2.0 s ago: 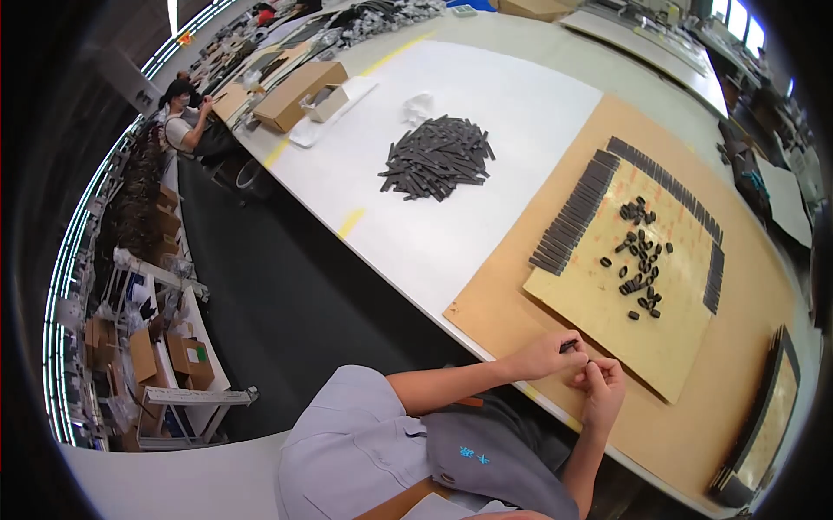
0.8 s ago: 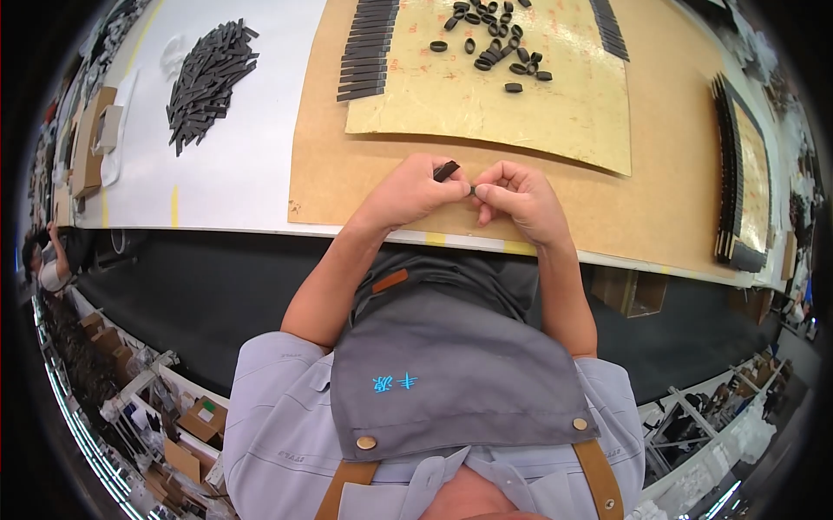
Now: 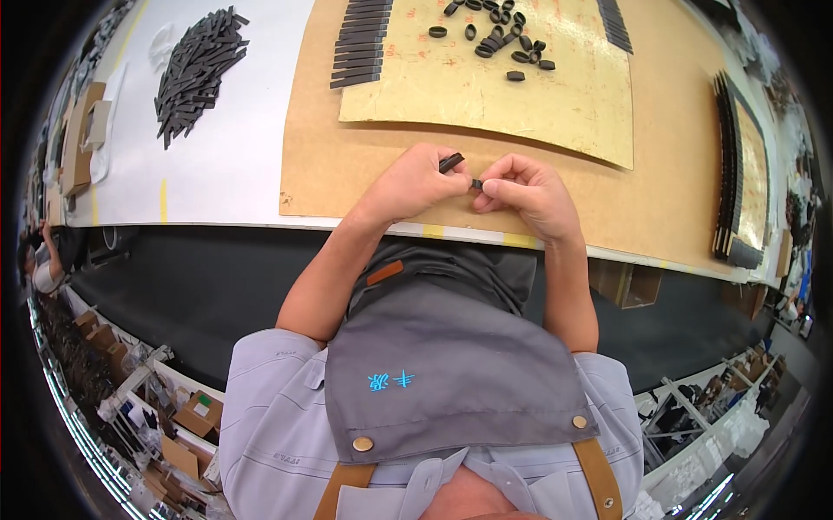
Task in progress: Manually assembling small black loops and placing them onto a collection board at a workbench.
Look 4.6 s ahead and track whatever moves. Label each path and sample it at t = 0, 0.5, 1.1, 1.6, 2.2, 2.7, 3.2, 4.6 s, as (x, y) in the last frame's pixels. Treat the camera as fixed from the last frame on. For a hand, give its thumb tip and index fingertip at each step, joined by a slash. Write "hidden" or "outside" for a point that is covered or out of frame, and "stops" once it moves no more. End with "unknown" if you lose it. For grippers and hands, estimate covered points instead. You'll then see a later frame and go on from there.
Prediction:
bunch of black strips: (450, 162) (450, 161) (450, 163) (450, 165) (442, 168) (438, 170) (435, 171) (426, 146)
small black strip loop: (476, 185) (476, 182) (475, 182) (474, 183) (471, 187) (473, 182) (475, 177) (538, 65)
left hand: (468, 181)/(459, 187) (466, 180)/(456, 189) (468, 179)/(458, 188) (468, 183)/(460, 190) (463, 189)/(463, 190) (465, 186)/(468, 175) (467, 186)/(470, 174) (444, 136)/(453, 139)
right hand: (490, 183)/(486, 182) (487, 180)/(487, 176) (485, 180)/(488, 175) (481, 181)/(486, 176) (477, 190)/(477, 211) (486, 178)/(474, 200) (480, 178)/(473, 200) (486, 151)/(484, 156)

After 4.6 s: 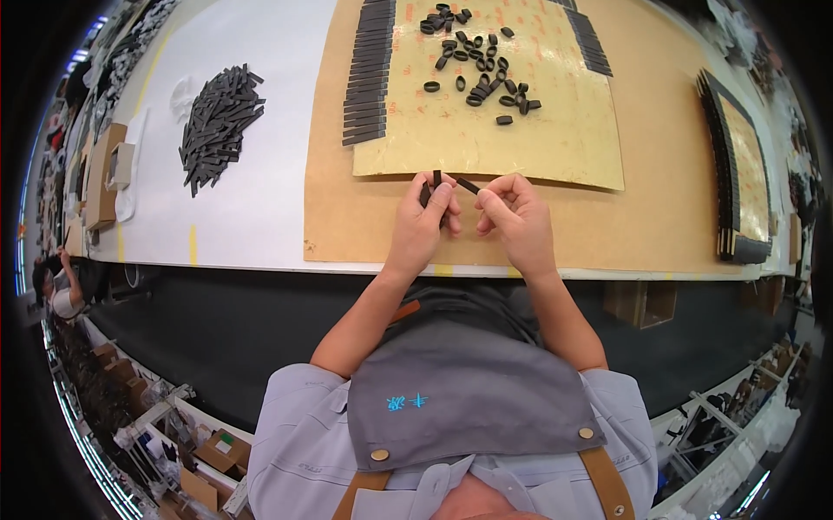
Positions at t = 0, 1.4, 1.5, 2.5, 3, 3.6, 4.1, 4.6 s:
bunch of black strips: (431, 194) (445, 204) (445, 203) (455, 207) stops
small black strip loop: (470, 187) (485, 216) (485, 215) (479, 224) (477, 225) stops
left hand: (445, 183)/(454, 185) (467, 218)/(463, 228) (467, 218)/(462, 228) (469, 223)/(462, 230) (470, 221)/(462, 230) (470, 223)/(463, 231) stops
right hand: (483, 193)/(483, 198) (487, 217)/(481, 216) (489, 216)/(482, 215) stops

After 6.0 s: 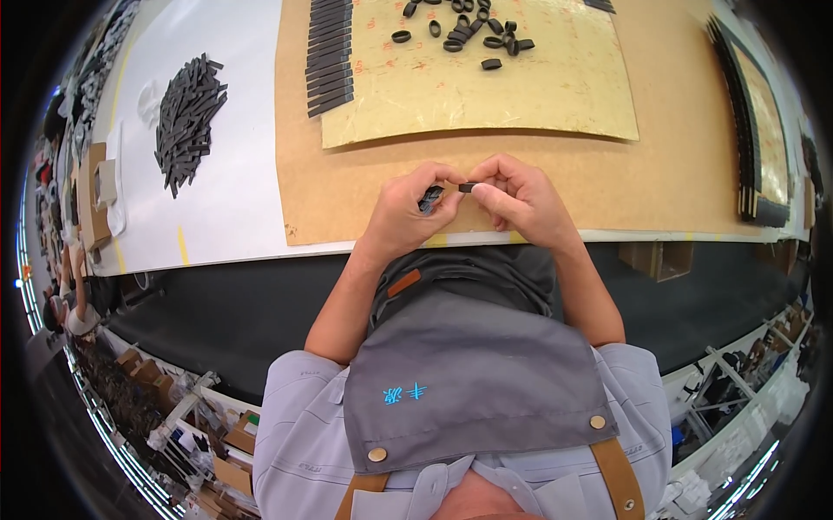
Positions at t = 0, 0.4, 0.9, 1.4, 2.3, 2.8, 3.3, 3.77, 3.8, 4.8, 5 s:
bunch of black strips: (429, 198) (434, 199) (462, 188) (460, 166) (426, 156) (417, 173) (414, 170) (414, 173) (414, 174) (428, 175) (432, 175)
small black strip loop: (466, 187) (472, 194) (494, 190) (485, 164) hidden hidden hidden hidden hidden hidden hidden
small black strip loop: hidden hidden hidden hidden hidden (453, 156) (463, 163) (463, 180) (462, 183) (477, 185) (475, 189)
left hand: (456, 196)/(458, 179) (457, 201)/(458, 186) (480, 197)/(482, 182) (477, 183)/(477, 166) (446, 147)/(471, 121) (431, 157)/(455, 160) (436, 154)/(461, 160) (456, 178)/(452, 182) (455, 180)/(450, 185) (456, 188)/(452, 195) (456, 188)/(453, 195)
right hand: (477, 197)/(474, 182) (480, 202)/(480, 192) (499, 172)/(504, 191) (497, 161)/(501, 178) (453, 163)/(454, 163) (472, 164)/(473, 164) (484, 156)/(483, 156) (471, 183)/(467, 180) (470, 184)/(467, 182) (490, 185)/(481, 175) (492, 186)/(481, 178)

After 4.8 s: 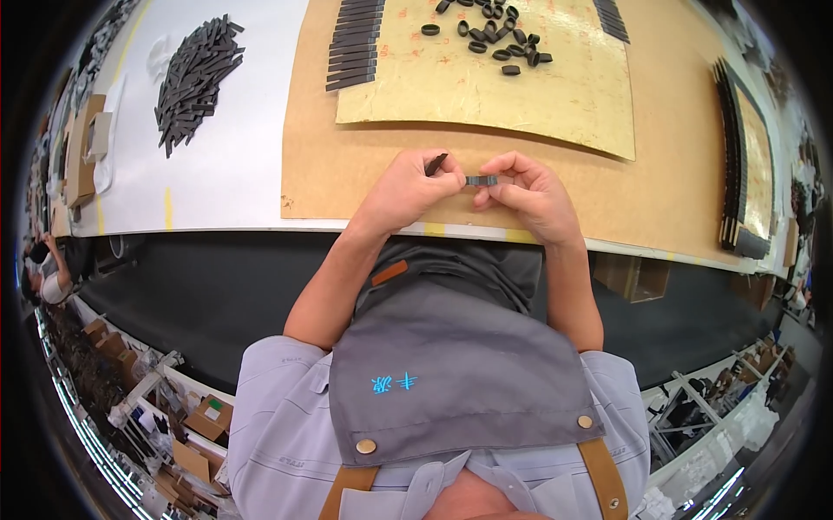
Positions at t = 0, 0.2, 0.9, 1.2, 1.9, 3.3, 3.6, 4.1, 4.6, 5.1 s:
bunch of black strips: (435, 165) (438, 166) (442, 168) (443, 168) (443, 169) (425, 178) (420, 178) (405, 178) (401, 157) (410, 152)
small black strip loop: (480, 181) (478, 184) (473, 186) (471, 186) (471, 188) (472, 183) (472, 184) (447, 183) hidden hidden
left hand: (461, 181)/(456, 187) (460, 181)/(455, 188) (461, 185)/(454, 191) (461, 185)/(455, 191) (462, 186)/(454, 192) (464, 193)/(466, 179) (460, 191)/(462, 178) (439, 194)/(442, 182) (425, 147)/(439, 148) (430, 140)/(451, 124)
right hand: (493, 183)/(486, 172) (496, 183)/(485, 175) (485, 184)/(482, 180) (482, 182)/(484, 177) (481, 182)/(483, 178) (481, 183)/(473, 201) (483, 184)/(480, 206) (457, 187)/(453, 204) (459, 173)/(463, 189) (429, 177)/(436, 174)

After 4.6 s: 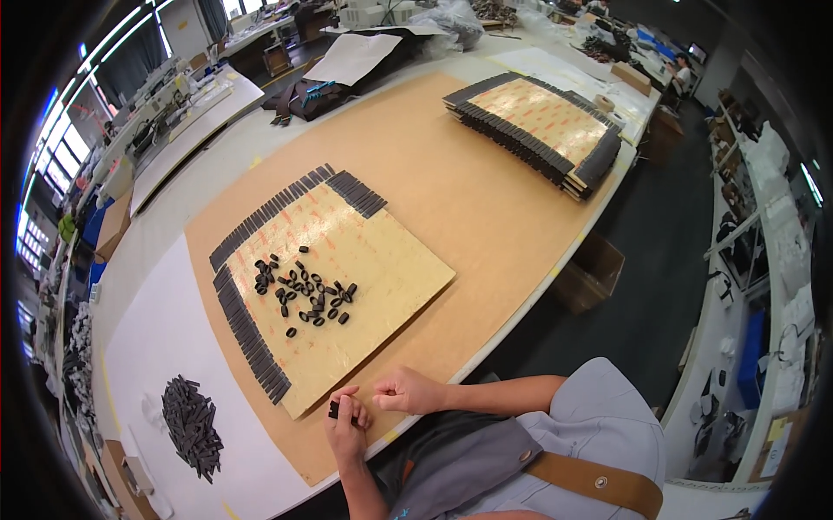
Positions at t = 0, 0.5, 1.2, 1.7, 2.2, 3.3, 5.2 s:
bunch of black strips: (338, 412) (339, 407) (343, 399) (344, 402) (348, 408) (360, 401) (365, 396)
small black strip loop: hidden hidden (357, 370) (363, 386) (367, 402) (377, 395) (381, 398)
left hand: (344, 397)/(353, 390) (340, 393)/(345, 373) (349, 387)/(358, 383) (354, 392)/(362, 388) (372, 401)/(366, 405) (375, 398)/(379, 406) (379, 398)/(378, 408)
right hand: (371, 396)/(384, 400) (360, 411)/(364, 405) (372, 364)/(374, 363) (371, 381)/(370, 380) (375, 398)/(373, 398) (382, 389)/(383, 388) (386, 391)/(387, 387)

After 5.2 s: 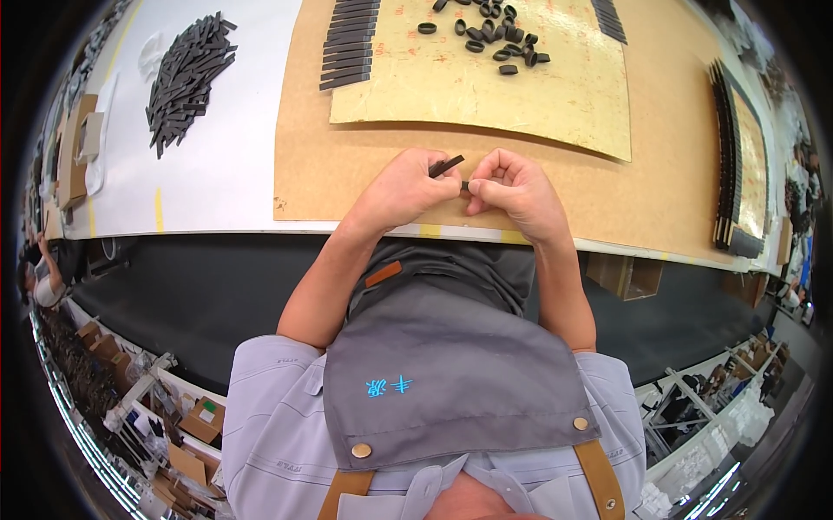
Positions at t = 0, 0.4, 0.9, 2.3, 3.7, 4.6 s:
bunch of black strips: (444, 166) (445, 167) (445, 168) hidden (402, 164) (427, 171)
small black strip loop: (465, 186) (465, 186) (463, 188) hidden (502, 55) (502, 55)
left hand: (457, 183)/(444, 191) (457, 184)/(446, 192) (455, 186)/(446, 193) (462, 187)/(464, 177) (412, 137)/(438, 131) (455, 159)/(460, 163)
right hand: (474, 184)/(478, 181) (474, 183)/(479, 182) (472, 185)/(477, 184) (483, 180)/(473, 201) (491, 90)/(496, 94) (479, 161)/(477, 162)

